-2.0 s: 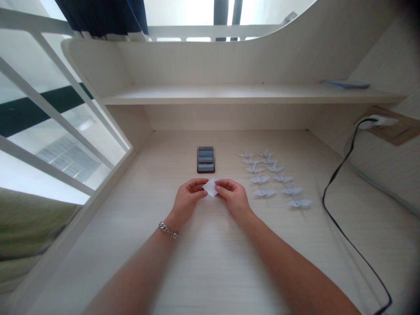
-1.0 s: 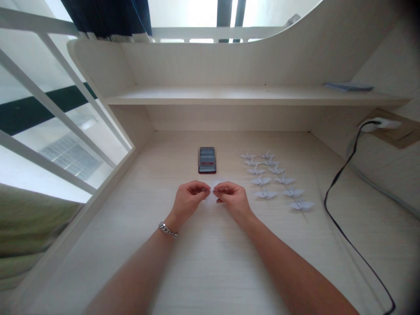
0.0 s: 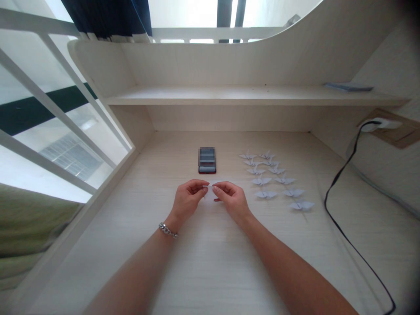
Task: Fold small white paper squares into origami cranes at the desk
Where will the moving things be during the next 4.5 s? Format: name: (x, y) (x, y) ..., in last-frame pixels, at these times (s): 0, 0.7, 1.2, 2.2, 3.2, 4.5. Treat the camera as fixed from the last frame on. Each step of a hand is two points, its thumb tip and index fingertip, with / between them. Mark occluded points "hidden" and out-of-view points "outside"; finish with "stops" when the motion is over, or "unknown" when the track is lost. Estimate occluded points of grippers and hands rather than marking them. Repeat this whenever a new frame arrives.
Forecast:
small folded white paper square: (211, 192) (217, 192) (213, 191) (214, 190) (214, 193) (218, 201)
left hand: (209, 190)/(209, 185) (212, 192)/(212, 189) (211, 190)/(211, 185) (210, 191)/(213, 187) (213, 192)/(212, 187) (218, 198)/(218, 194)
right hand: (214, 190)/(212, 187) (215, 191)/(214, 190) (217, 187)/(215, 186) (216, 190)/(217, 188) (215, 198)/(211, 186) (222, 196)/(222, 197)

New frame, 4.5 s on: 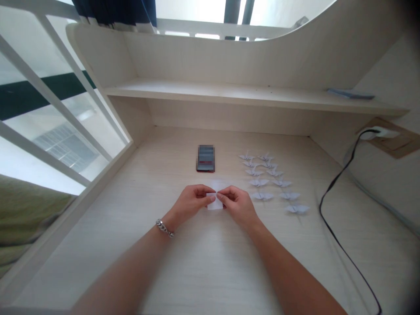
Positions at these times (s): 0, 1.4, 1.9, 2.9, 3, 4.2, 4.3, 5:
left hand: (214, 197)/(215, 193) (214, 199)/(214, 200) (214, 200)/(215, 198) (213, 194)/(211, 187) stops

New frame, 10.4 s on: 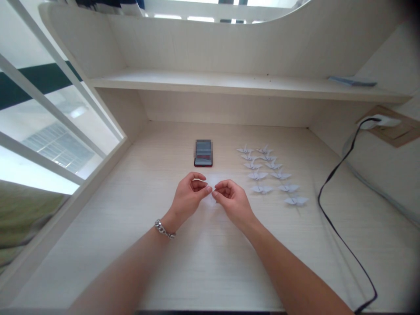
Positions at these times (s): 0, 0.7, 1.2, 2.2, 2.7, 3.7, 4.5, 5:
small folded white paper square: (211, 194) (211, 194) (211, 192) (208, 189) (210, 191) (212, 190) (211, 190) (203, 186)
left hand: (213, 189)/(206, 180) (213, 189)/(208, 181) (212, 186)/(204, 178) (209, 185)/(200, 177) (211, 187)/(206, 179) (213, 186)/(212, 190) (209, 182)/(207, 187) (204, 179)/(203, 183)
right hand: (213, 193)/(217, 189) (214, 192)/(220, 189) (215, 192)/(219, 191) (212, 191)/(214, 196) (213, 192)/(215, 196) (216, 192)/(216, 196) (221, 197)/(221, 200) (220, 197)/(219, 199)

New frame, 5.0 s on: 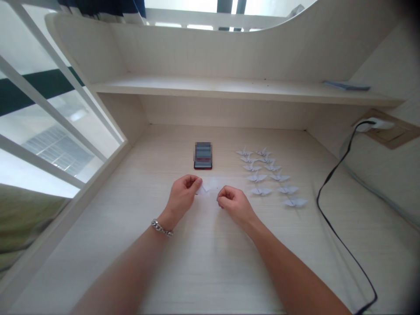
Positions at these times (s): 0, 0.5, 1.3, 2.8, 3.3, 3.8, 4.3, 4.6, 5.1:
small folded white paper square: (203, 189) (213, 195) (226, 194) (205, 190) (211, 192) (210, 190) (211, 192) (210, 186) (213, 190)
left hand: (204, 181)/(203, 186) (210, 190)/(210, 195) (199, 193)/(200, 198) (202, 183)/(202, 187) (213, 191)/(211, 188) (212, 189)/(209, 185) (213, 192)/(210, 185) (213, 192)/(209, 181) (213, 194)/(212, 181)
right hand: (220, 199)/(219, 202) (218, 192)/(218, 194) (230, 188)/(230, 192) (221, 198)/(220, 201) (215, 193)/(214, 199) (214, 194)/(213, 200) (216, 192)/(216, 200) (215, 192)/(213, 199) (218, 190)/(218, 188)

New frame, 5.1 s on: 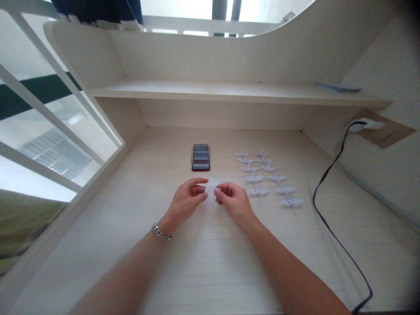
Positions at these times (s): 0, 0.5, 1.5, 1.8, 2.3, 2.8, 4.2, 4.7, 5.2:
small folded white paper square: (211, 192) (211, 193) (211, 194) (211, 195) (211, 196) (210, 197) (211, 199) stops
left hand: (210, 195)/(209, 183) (213, 196)/(212, 193) (212, 195)/(212, 192) (212, 195)/(213, 191) (213, 196)/(213, 192) (210, 195)/(213, 191) (212, 197)/(212, 198) stops

